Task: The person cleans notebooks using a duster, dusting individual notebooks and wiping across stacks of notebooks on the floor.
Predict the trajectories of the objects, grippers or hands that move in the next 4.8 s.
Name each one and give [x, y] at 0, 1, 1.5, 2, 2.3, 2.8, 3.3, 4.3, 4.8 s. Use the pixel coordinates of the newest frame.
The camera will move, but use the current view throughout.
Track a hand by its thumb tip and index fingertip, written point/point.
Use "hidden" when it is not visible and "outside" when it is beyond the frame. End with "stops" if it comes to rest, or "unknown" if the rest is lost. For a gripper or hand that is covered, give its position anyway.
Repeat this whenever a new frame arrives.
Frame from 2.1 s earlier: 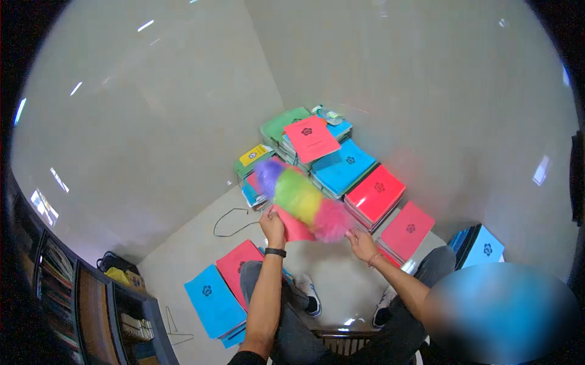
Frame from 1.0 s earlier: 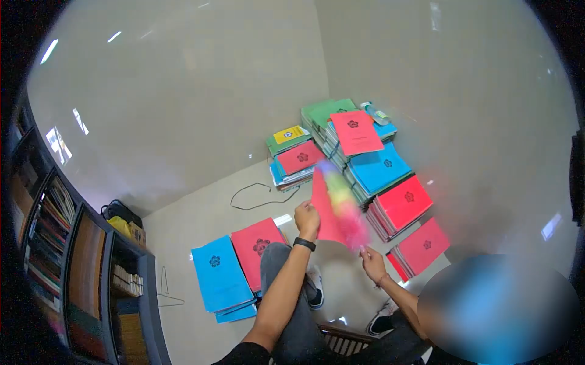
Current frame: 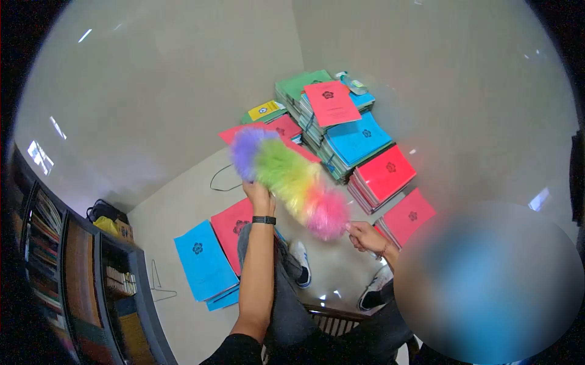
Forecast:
rainbow feather duster: [294, 185] [317, 209] [309, 167] [292, 182] [295, 177] [315, 169] [315, 164] [324, 159] [319, 151]
pink notebook with small emblem: [274, 148] [321, 156] [296, 170] [293, 165] [293, 165] [288, 172] [294, 172] [300, 174] [345, 191]
left hand: [258, 169]/[252, 160] [287, 170]/[286, 163] [296, 175]/[308, 171] [263, 172]/[290, 158] [268, 170]/[293, 154] [280, 172]/[296, 166] [291, 170]/[300, 167] [304, 172]/[300, 164] [353, 197]/[328, 177]
right hand: [345, 228]/[349, 239] [337, 225]/[334, 229] [344, 224]/[341, 226] [337, 240]/[332, 250] [339, 238]/[335, 249] [352, 226]/[347, 225] [352, 226]/[347, 229] [364, 218]/[355, 224] [351, 227]/[357, 208]

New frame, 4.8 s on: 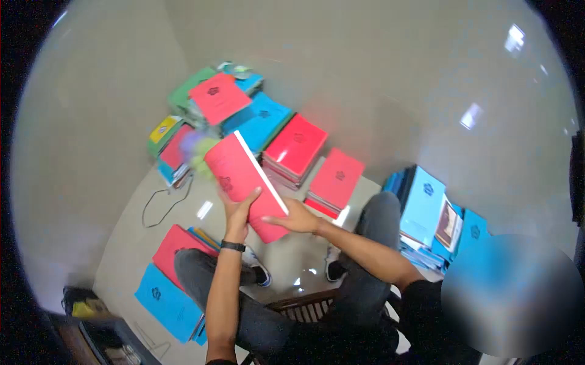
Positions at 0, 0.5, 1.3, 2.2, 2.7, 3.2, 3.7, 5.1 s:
rainbow feather duster: [205, 157] [210, 116] [179, 166] [186, 159] [190, 157] [191, 157] [194, 158] [225, 173]
pink notebook with small emblem: [247, 186] [250, 181] [310, 201] [339, 180] stops
left hand: [257, 189]/[227, 177] [209, 194]/[220, 180] [180, 183]/[188, 174] [186, 182]/[191, 175] [190, 182]/[196, 175] [190, 182]/[195, 176] [190, 183]/[195, 178] [248, 185]/[231, 186]
right hand: [266, 220]/[267, 198] [288, 199]/[275, 185] [325, 203]/[329, 195] [346, 190]/[350, 186] [344, 190]/[350, 184] [342, 190]/[349, 183] [343, 190]/[354, 189] [270, 220]/[270, 215]

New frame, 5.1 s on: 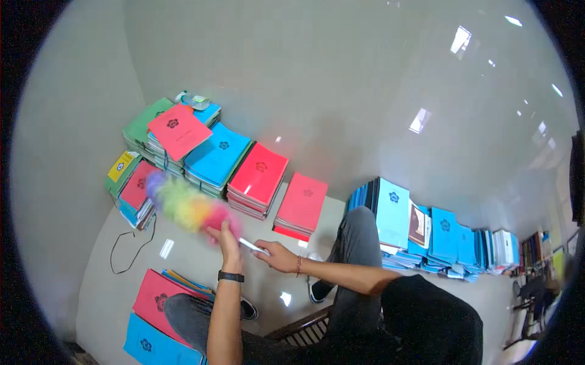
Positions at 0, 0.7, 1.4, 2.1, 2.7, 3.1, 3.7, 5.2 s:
rainbow feather duster: [199, 210] [217, 232] [237, 229] [240, 226] [241, 223] [235, 228] [231, 210] [187, 208]
pink notebook with large emblem: [160, 301] [160, 301] [160, 301] [160, 301] [160, 301] [167, 296] [137, 254] [186, 230]
left hand: [224, 220]/[205, 223] [138, 336]/[130, 340] [174, 317]/[174, 320] [169, 312]/[169, 315] [172, 310]/[171, 313] [171, 315]/[171, 317] [120, 267]/[120, 266] [171, 233]/[168, 226]
right hand: [255, 253]/[253, 248] [266, 248]/[267, 246] [267, 252]/[269, 248] [267, 251]/[270, 252] [268, 250]/[271, 250] [263, 252]/[268, 253] [265, 241]/[270, 241] [249, 244]/[242, 237]

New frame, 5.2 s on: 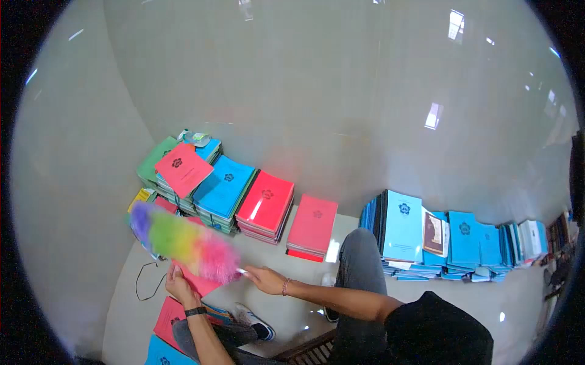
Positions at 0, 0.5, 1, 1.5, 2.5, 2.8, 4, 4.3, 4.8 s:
rainbow feather duster: [187, 245] [193, 238] [252, 195] [262, 172] [187, 238] [185, 246] [218, 170] [181, 201] [224, 191]
pink notebook with large emblem: [192, 263] [197, 261] [236, 250] [241, 240] [185, 222] [176, 227] [234, 224] [231, 249] [176, 246]
left hand: [177, 266]/[175, 261] [174, 265]/[173, 257] [206, 262]/[204, 255] [226, 272]/[212, 250] [196, 264]/[171, 252] [196, 265]/[171, 252] [232, 263]/[221, 248] [197, 263]/[206, 256] [174, 262]/[168, 255]
right hand: [246, 274]/[241, 268] [248, 270]/[245, 264] [255, 253]/[263, 246] [262, 236]/[271, 232] [252, 268]/[254, 268] [251, 266]/[252, 265] [264, 247]/[265, 251] [269, 252]/[271, 250] [266, 243]/[264, 239]

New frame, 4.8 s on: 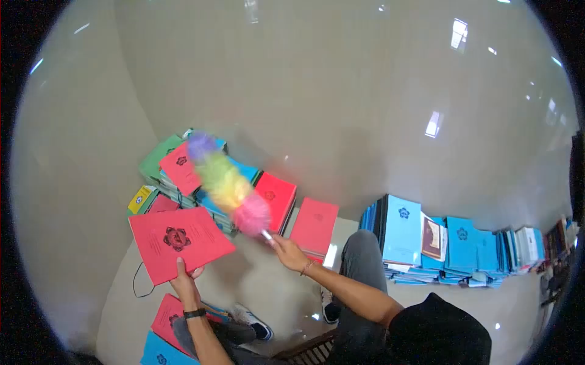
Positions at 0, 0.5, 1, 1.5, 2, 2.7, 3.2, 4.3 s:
rainbow feather duster: [231, 189] [195, 215] [223, 200] [217, 193] [178, 232] [187, 248] [183, 263] [214, 211]
pink notebook with large emblem: [180, 242] [154, 247] [203, 239] [244, 254] [198, 265] [168, 260] [179, 254] [249, 254]
left hand: [179, 257]/[172, 250] [159, 261]/[156, 258] [185, 257]/[184, 251] [221, 250]/[229, 251] [180, 271]/[191, 259] [164, 271]/[172, 258] [166, 268]/[171, 256] [222, 259]/[208, 256]
right hand: [271, 241]/[269, 238] [260, 260]/[256, 258] [267, 237]/[256, 255] [255, 262]/[254, 246] [249, 278]/[243, 274] [252, 284]/[248, 292] [259, 283]/[255, 293] [266, 270]/[258, 253]

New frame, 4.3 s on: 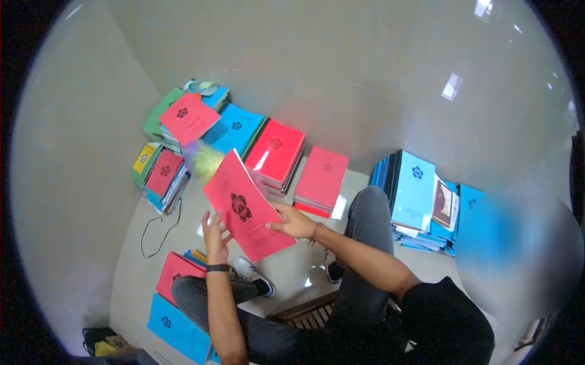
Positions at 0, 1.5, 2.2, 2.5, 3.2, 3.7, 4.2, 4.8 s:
rainbow feather duster: [208, 164] [150, 198] [157, 189] [158, 189] [160, 189] [164, 189] [170, 188] [172, 188]
pink notebook with large emblem: [247, 210] [324, 176] stops
left hand: [219, 215]/[207, 212] [162, 219]/[168, 216] [168, 219]/[176, 213] [168, 219]/[175, 213] [169, 220]/[177, 213] [170, 219]/[180, 212] [174, 219]/[183, 212] [178, 216]/[185, 209]
right hand: [265, 228]/[257, 208] [335, 185]/[336, 182] [330, 187]/[335, 183] [330, 187]/[334, 184] [327, 186]/[335, 181] [329, 187]/[341, 181] [327, 185]/[338, 178] [319, 178]/[334, 167]

